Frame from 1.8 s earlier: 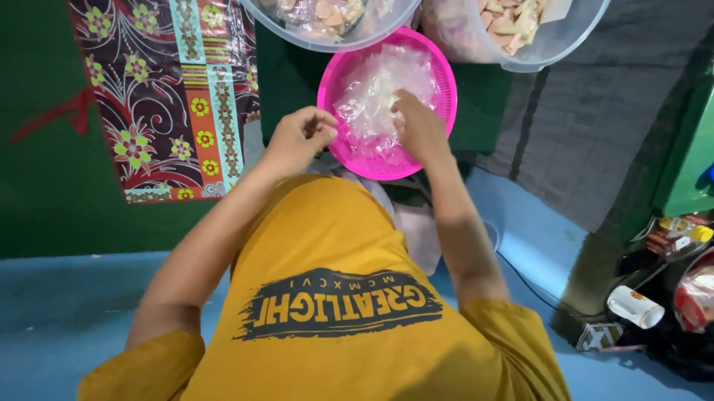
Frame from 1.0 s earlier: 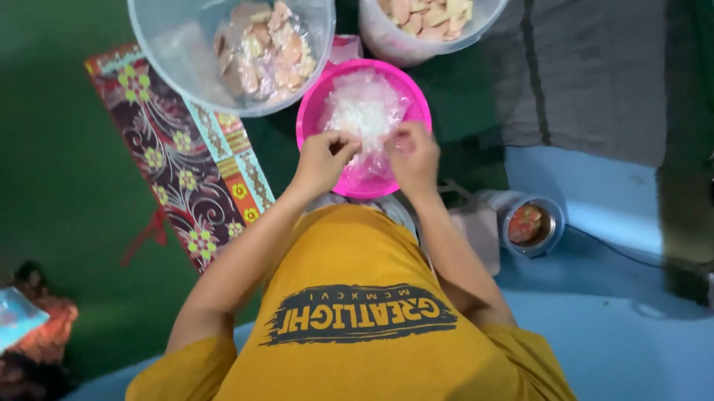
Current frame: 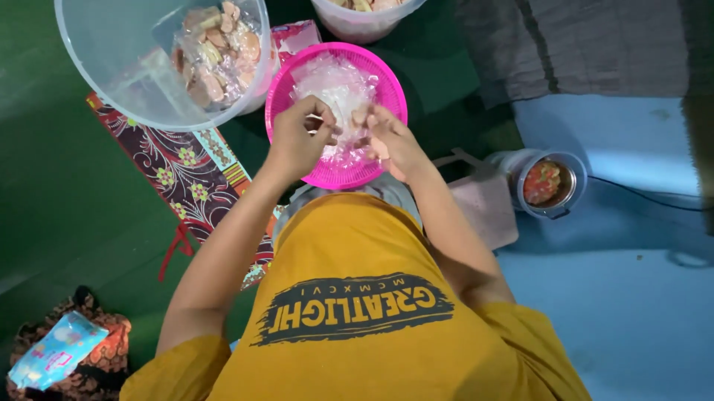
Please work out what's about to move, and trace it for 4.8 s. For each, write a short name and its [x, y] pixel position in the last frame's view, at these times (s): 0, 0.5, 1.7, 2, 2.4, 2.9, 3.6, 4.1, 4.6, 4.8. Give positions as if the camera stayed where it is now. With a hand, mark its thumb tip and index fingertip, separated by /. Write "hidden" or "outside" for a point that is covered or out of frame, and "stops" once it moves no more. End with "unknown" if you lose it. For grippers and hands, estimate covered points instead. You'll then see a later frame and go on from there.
small clear plastic bag of sausage slices: [351, 128] [386, 48] [330, 138] [343, 138] [357, 133] [363, 152] [359, 140] [386, 128] [391, 114] hidden
left hand: [325, 124]/[329, 122] [312, 78]/[319, 68] [314, 159]/[307, 140] [332, 148]/[330, 140] [338, 149]/[337, 151] [353, 151]/[349, 156] [350, 139]/[345, 139] [369, 97]/[352, 104] [187, 16]/[174, 6] [177, 55]/[163, 40]
right hand: [368, 120]/[365, 110] [390, 61]/[393, 46] [340, 137]/[342, 110] [349, 122]/[355, 117] [354, 134]/[386, 119] [370, 152]/[372, 155] [373, 141]/[376, 129] [401, 136]/[406, 130] [399, 136]/[401, 119] [346, 141]/[327, 116]

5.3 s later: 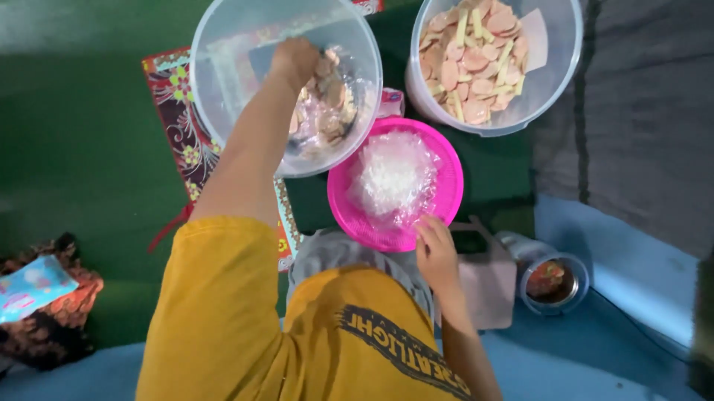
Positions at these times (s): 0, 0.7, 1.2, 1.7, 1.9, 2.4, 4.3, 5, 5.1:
small clear plastic bag of sausage slices: hidden [324, 230] [312, 243] [363, 246] [353, 265] [342, 268] hidden hidden hidden
left hand: [301, 62]/[306, 64] [310, 244]/[318, 231] [275, 247]/[277, 253] [337, 266]/[336, 273] [344, 266]/[339, 274] [339, 264]/[331, 269] [287, 222]/[293, 212] [284, 111]/[298, 101] [279, 113]/[291, 108]
right hand: [420, 235]/[413, 224] [329, 237]/[336, 209] [331, 230]/[334, 223] [368, 244]/[381, 226] [353, 264]/[357, 268] [349, 269]/[355, 279] unknown

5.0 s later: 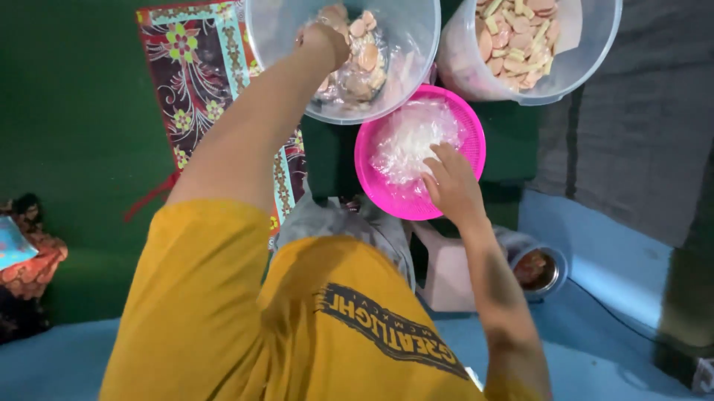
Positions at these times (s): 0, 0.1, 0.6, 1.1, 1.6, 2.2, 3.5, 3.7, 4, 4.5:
small clear plastic bag of sausage slices: hidden hidden [383, 69] [387, 164] [418, 194] [399, 191] [425, 172] [443, 162] [504, 164] [478, 175]
left hand: [317, 68]/[329, 62] [316, 67]/[325, 66] [365, 58]/[363, 59] [372, 162]/[371, 158] [412, 198]/[416, 164] [384, 195]/[381, 195] [413, 172]/[414, 161] [438, 145]/[433, 146] [521, 97]/[522, 75] [415, 160]/[400, 140]
right hand: [424, 177]/[426, 165] [426, 180]/[425, 172] [439, 149]/[455, 120] [409, 175]/[412, 165] [436, 201]/[442, 206] [395, 196]/[409, 187] [433, 168]/[431, 160] [463, 170]/[458, 168] [510, 173]/[504, 168] [487, 158]/[487, 155]

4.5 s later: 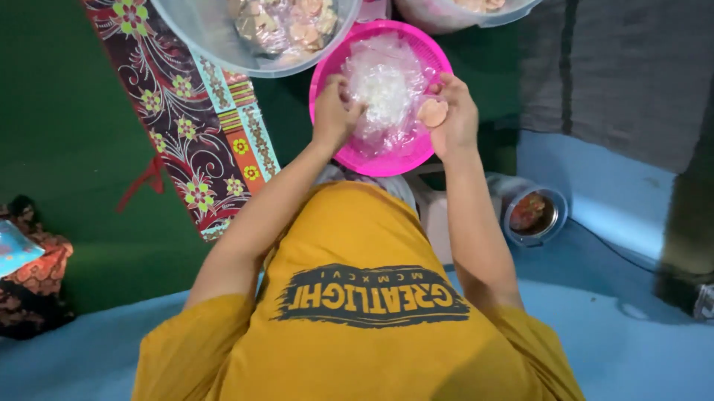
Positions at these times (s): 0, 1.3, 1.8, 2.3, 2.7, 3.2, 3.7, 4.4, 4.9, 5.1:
small clear plastic bag of sausage slices: [430, 111] [397, 125] [418, 117] [400, 103] [410, 110] [369, 109] [375, 116] [460, 110] hidden hidden
left hand: [365, 105]/[347, 85] [373, 114]/[368, 113] [398, 96]/[409, 84] [375, 88]/[371, 72] [390, 96]/[390, 81] [363, 103]/[360, 82] [372, 116]/[371, 95] [461, 50]/[457, 47] unknown
right hand: [437, 90]/[437, 87] [411, 124]/[418, 123] [430, 118]/[441, 110] [421, 100]/[422, 102] [427, 110]/[428, 106] [379, 110]/[385, 101] [379, 114]/[386, 107] [467, 126]/[474, 116] [371, 115]/[366, 81] [381, 120]/[382, 93]

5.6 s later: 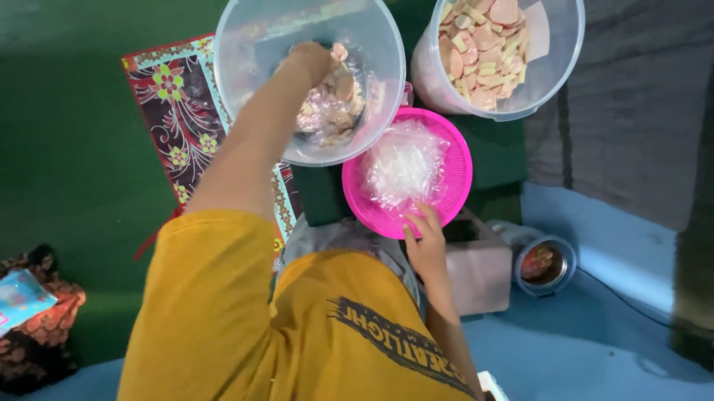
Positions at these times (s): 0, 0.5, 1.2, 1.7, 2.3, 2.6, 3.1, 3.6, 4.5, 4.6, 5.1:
small clear plastic bag of sausage slices: hidden [392, 197] [367, 211] [394, 208] [522, 102] [535, 56] [450, 135] hidden hidden hidden hidden
small clear plastic bag of sausage slices: hidden hidden hidden hidden hidden hidden hidden hidden [340, 93] [347, 104] [324, 120]
left hand: [315, 78]/[322, 68] [372, 200]/[382, 186] [364, 212]/[359, 216] [377, 208]/[387, 210] [400, 194]/[403, 181] [344, 216]/[347, 212] [266, 202]/[268, 200] [294, 80]/[310, 66] [305, 94]/[307, 71] [305, 107]/[305, 89] [314, 120]/[288, 85]
right hand: [407, 224]/[405, 214] [384, 206]/[388, 198] [367, 209]/[369, 209] [407, 204]/[407, 199] [540, 125]/[537, 127] [553, 54]/[555, 45] [449, 158]/[455, 139] [427, 205]/[432, 197] [385, 171]/[418, 125] [350, 154]/[385, 101] [347, 100]/[346, 96]

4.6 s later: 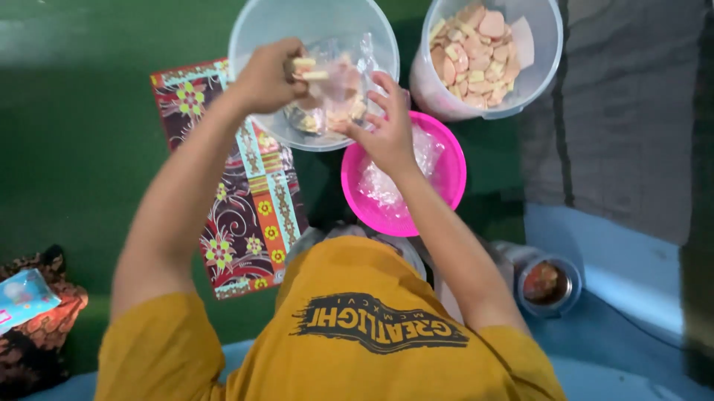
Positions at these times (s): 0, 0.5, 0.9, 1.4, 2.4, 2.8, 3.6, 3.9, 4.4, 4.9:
small clear plastic bag of sausage slices: [340, 84] [320, 100] [342, 118] [359, 178] [500, 69] [433, 113] hidden hidden hidden hidden
small clear plastic bag of sausage slices: hidden hidden hidden hidden hidden hidden hidden [346, 67] [365, 141] [360, 177]
left hand: [304, 89]/[305, 72] [312, 101]/[290, 68] [333, 118]/[339, 114] [347, 170]/[344, 174] [351, 182]/[355, 171] [283, 166]/[283, 160] [334, 70]/[334, 63] [337, 68]/[338, 70] [369, 114]/[365, 101] [349, 179]/[346, 178]
right hand: [340, 123]/[374, 80] [340, 80]/[340, 77] [348, 118]/[351, 108] [368, 179]/[371, 186] [522, 65]/[521, 60] [435, 139]/[431, 118] [412, 218]/[411, 216] [415, 192]/[415, 191] [375, 128]/[372, 119] [368, 178]/[387, 162]

